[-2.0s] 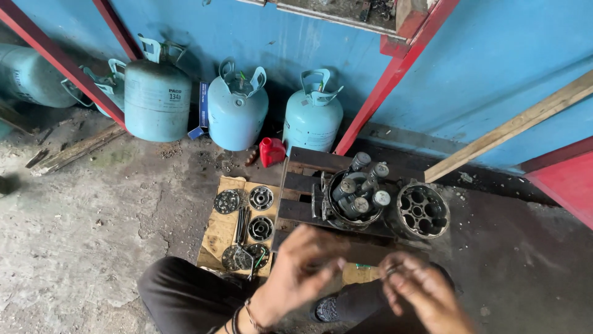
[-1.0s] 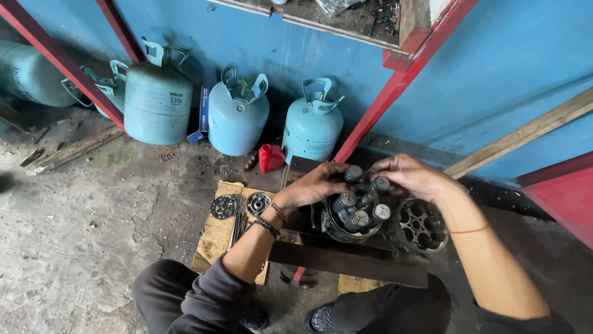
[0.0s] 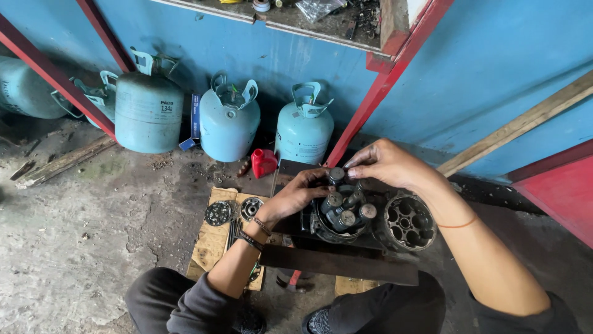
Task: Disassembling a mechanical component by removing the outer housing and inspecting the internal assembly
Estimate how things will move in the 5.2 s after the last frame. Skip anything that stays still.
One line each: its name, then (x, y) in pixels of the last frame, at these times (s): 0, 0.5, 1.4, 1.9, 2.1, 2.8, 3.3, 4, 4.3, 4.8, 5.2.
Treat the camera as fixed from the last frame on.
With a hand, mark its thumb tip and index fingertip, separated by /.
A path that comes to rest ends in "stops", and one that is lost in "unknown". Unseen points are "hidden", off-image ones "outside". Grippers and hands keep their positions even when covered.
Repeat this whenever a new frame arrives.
left hand: (332, 190)/(341, 183) (330, 192)/(339, 188) (335, 188)/(341, 184) (333, 187)/(339, 184) (329, 190)/(334, 188) (325, 192)/(332, 190) (333, 192)/(331, 175) (314, 213)/(307, 189) (315, 218)/(303, 193) (312, 217)/(304, 200) (318, 211)/(305, 206)
right hand: (349, 176)/(346, 171) (348, 181)/(343, 174) (344, 188)/(341, 172) (339, 189)/(340, 175) (339, 188)/(342, 176) (341, 189)/(347, 180) (340, 188)/(343, 184) (350, 183)/(345, 179) (383, 151)/(378, 162) (396, 222)/(386, 238) (371, 245)/(370, 248)

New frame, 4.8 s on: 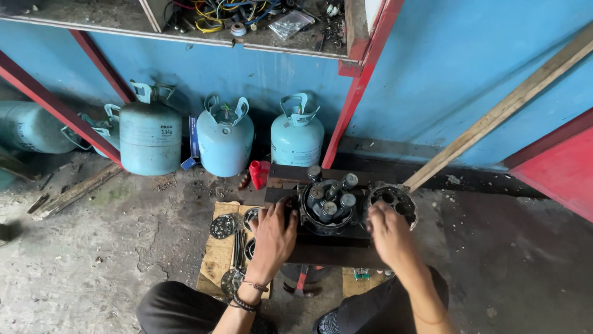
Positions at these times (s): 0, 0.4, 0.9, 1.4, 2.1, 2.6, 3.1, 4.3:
left hand: (296, 213)/(289, 198) (298, 206)/(290, 204) (318, 213)/(293, 211) (314, 217)/(303, 204) (299, 191)/(306, 195) (309, 193)/(303, 191) (310, 195)/(304, 197) (299, 200)/(295, 194)
right hand: (374, 209)/(367, 226) (353, 233)/(354, 237) (357, 223)/(362, 223) (347, 196)/(359, 194) (344, 193)/(348, 193) (342, 191)/(354, 187) (342, 192)/(355, 189) (349, 193)/(347, 189)

